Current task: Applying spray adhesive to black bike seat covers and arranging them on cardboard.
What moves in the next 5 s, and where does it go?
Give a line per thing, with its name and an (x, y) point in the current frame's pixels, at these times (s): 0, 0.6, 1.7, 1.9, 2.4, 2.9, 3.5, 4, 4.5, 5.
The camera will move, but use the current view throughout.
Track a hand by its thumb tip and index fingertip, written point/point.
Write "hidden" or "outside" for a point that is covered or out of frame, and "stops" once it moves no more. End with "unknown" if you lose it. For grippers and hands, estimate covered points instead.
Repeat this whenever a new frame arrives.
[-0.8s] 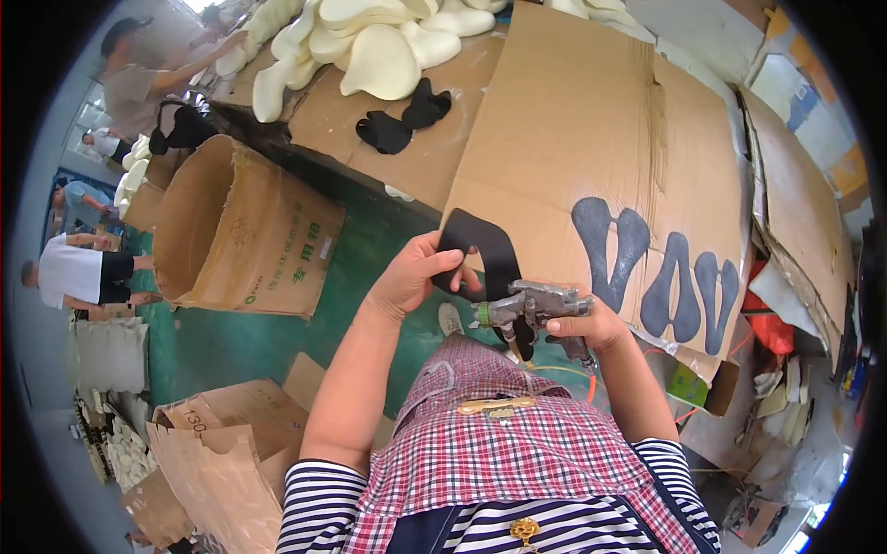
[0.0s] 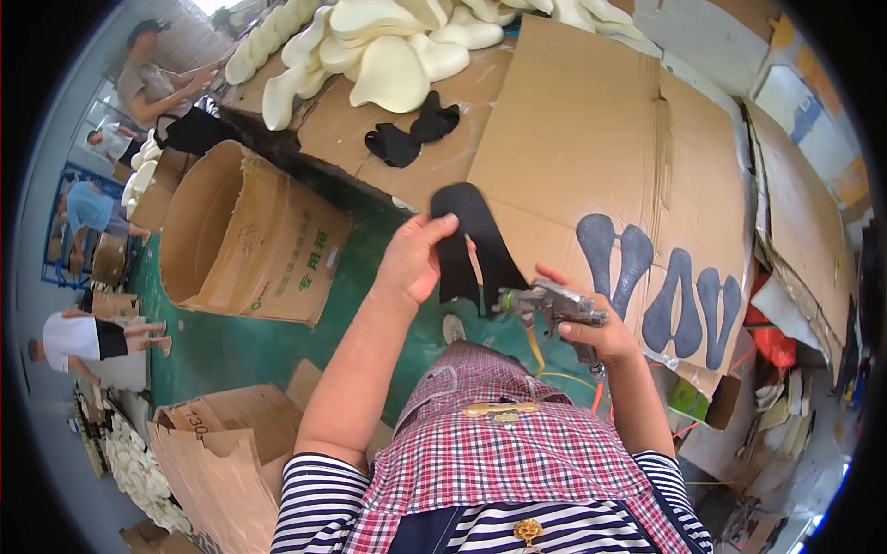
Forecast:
black bike seat cover: (480, 244) (397, 230) (513, 250) (514, 253) (524, 238) (524, 239) (529, 241) (533, 243) (520, 235) (529, 241)
metal adhesive spray gun: (557, 307) (458, 298) (560, 284) (562, 287) (634, 361) (636, 411) (628, 406) (624, 406) (637, 403) (649, 398)
left hand: (451, 221)/(457, 210) (352, 220)/(358, 212) (516, 190)/(514, 187) (521, 194)/(521, 188) (529, 274)/(535, 243) (530, 273)/(534, 243) unknown
right hand: (562, 334)/(541, 285) (461, 318)/(450, 281) (558, 289)/(551, 282) (560, 294)/(553, 284) (632, 377)/(631, 351) (619, 440)/(640, 391) (610, 433)/(630, 385) (610, 428)/(628, 386) (619, 428)/(640, 385) (633, 424)/(654, 373)

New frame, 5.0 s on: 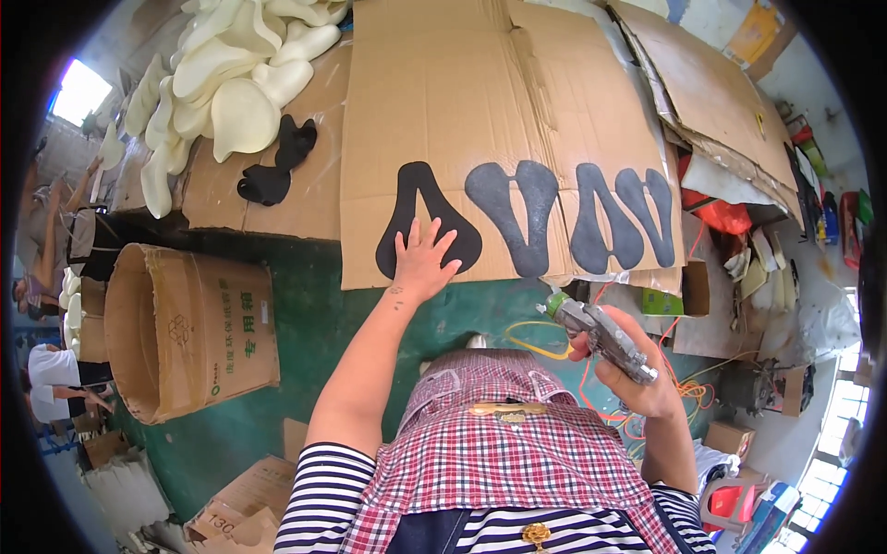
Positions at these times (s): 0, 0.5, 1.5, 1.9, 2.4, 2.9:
metal adhesive spray gun: (600, 334) (620, 347) (648, 343) (651, 339) (658, 336) (635, 357)
right hand: (595, 368)/(595, 305) (612, 381)/(618, 316) (635, 377)/(641, 322) (640, 374)/(644, 318) (645, 370)/(651, 314) (627, 398)/(631, 336)

